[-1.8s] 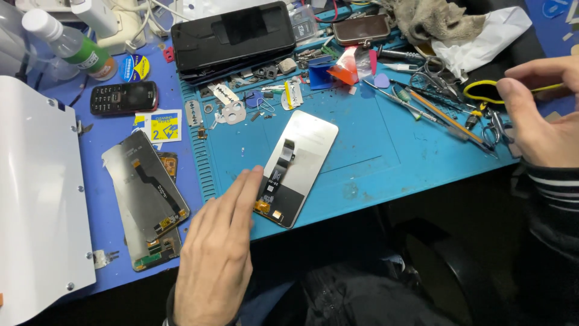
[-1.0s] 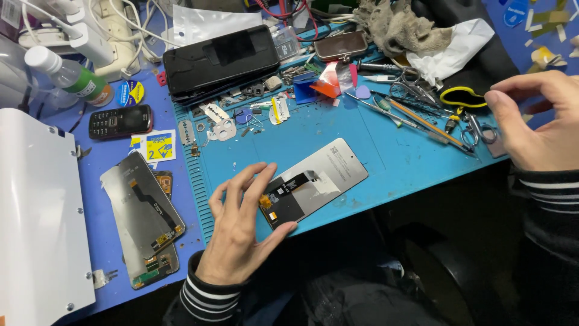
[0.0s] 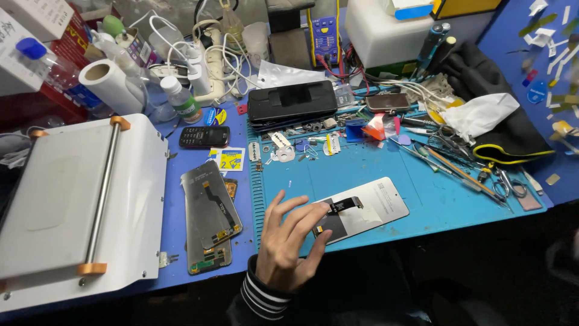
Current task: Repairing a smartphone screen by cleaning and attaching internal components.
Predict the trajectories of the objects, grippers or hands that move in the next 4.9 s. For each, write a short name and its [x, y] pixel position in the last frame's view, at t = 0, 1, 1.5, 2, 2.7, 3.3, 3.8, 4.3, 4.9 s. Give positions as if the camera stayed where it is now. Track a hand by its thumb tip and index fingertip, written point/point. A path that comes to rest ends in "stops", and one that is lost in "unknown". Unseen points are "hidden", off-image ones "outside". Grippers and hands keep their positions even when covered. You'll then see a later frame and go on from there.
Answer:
dirty grey cleaning cloth: [391, 142] outside [204, 315] outside outside [240, 325] [215, 302] [217, 299] [227, 294]
clear plastic spray bottle: [125, 62] [125, 62] [127, 48] [175, 136] outside outside [207, 105] [116, 58] [126, 81]
left hand: [331, 233]/[326, 209] outside outside/[191, 308] [151, 317]/[156, 299] outside outside/[224, 323] [186, 309]/[195, 295] [194, 310]/[202, 300] [201, 301]/[209, 288]

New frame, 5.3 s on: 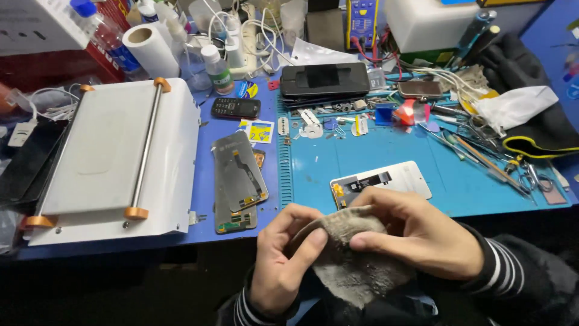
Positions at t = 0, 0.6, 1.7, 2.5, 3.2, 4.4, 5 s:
dirty grey cleaning cloth: [357, 258] [398, 222] [454, 234] [411, 205] [382, 188] stops
left hand: [321, 233]/[323, 230] [380, 197]/[378, 193] [450, 270]/[425, 266] [340, 179]/[359, 180] [376, 205]/[356, 188] stops
right hand: [353, 244]/[349, 228] [425, 221]/[397, 201] [442, 230]/[442, 226] [412, 212]/[408, 206] [400, 199]/[382, 193] [387, 195]/[385, 196] [389, 194]/[382, 189]

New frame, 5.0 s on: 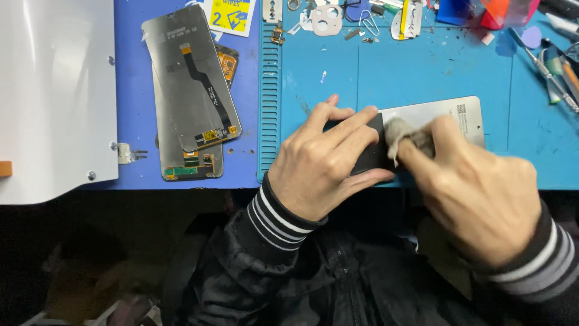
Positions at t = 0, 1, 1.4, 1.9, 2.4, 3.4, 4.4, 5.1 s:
dirty grey cleaning cloth: [405, 138] [403, 147] [401, 127] [397, 124] [398, 126] [414, 131] [419, 135] [425, 132]
right hand: [419, 146]/[409, 136] [418, 158]/[407, 151] [411, 155]/[410, 149] [413, 149]/[405, 139] [407, 154]/[403, 143] [431, 155]/[424, 153] [445, 152]/[426, 145] [447, 150]/[423, 135]

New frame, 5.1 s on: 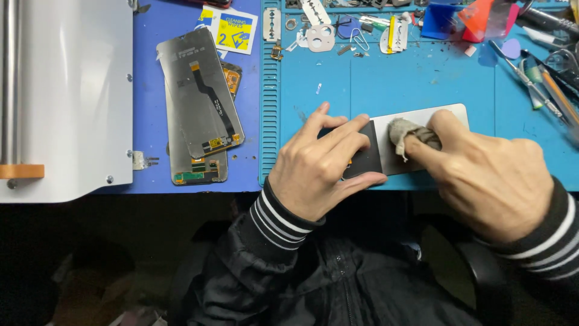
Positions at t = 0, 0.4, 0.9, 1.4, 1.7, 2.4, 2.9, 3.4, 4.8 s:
dirty grey cleaning cloth: [411, 135] [390, 131] [389, 128] [393, 128] [393, 127] [412, 174] [417, 169] [412, 165] [415, 162]
right hand: [432, 151]/[409, 138] [411, 155]/[399, 145] [403, 157]/[396, 143] [407, 155]/[398, 144] [411, 158]/[403, 147] [426, 188]/[416, 184] [428, 182]/[423, 185] [429, 176]/[428, 186] [425, 188]/[405, 156]

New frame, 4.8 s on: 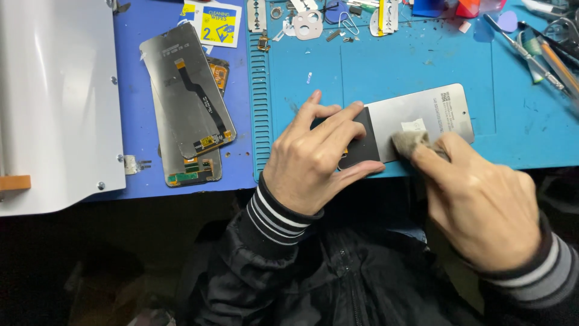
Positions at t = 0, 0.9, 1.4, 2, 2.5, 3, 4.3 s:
dirty grey cleaning cloth: [413, 145] [411, 135] [426, 162] [422, 153] [416, 152] [414, 151] [411, 154]
right hand: [425, 171]/[403, 139] [426, 172]/[405, 142] [444, 190]/[420, 157] [438, 183]/[413, 147] [436, 181]/[410, 147] [436, 186]/[411, 147] [454, 186]/[403, 153]

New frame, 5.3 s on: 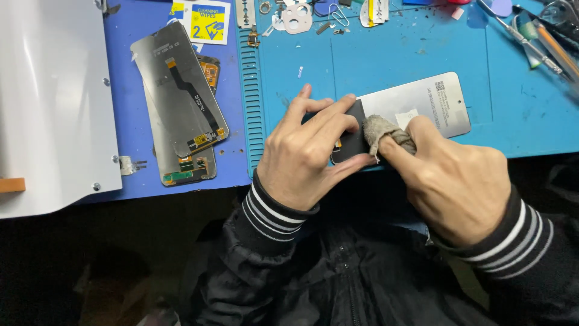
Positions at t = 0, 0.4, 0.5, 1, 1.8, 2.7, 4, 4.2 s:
dirty grey cleaning cloth: [385, 134] [428, 153] [424, 152] [420, 155] [417, 145] [416, 153] [418, 147] [429, 151]
right hand: [418, 159]/[395, 151] [447, 172]/[421, 146] [441, 171]/[416, 144] [438, 170]/[416, 149] [426, 170]/[413, 142] [426, 175]/[407, 142] [443, 174]/[414, 141] [450, 176]/[425, 153]

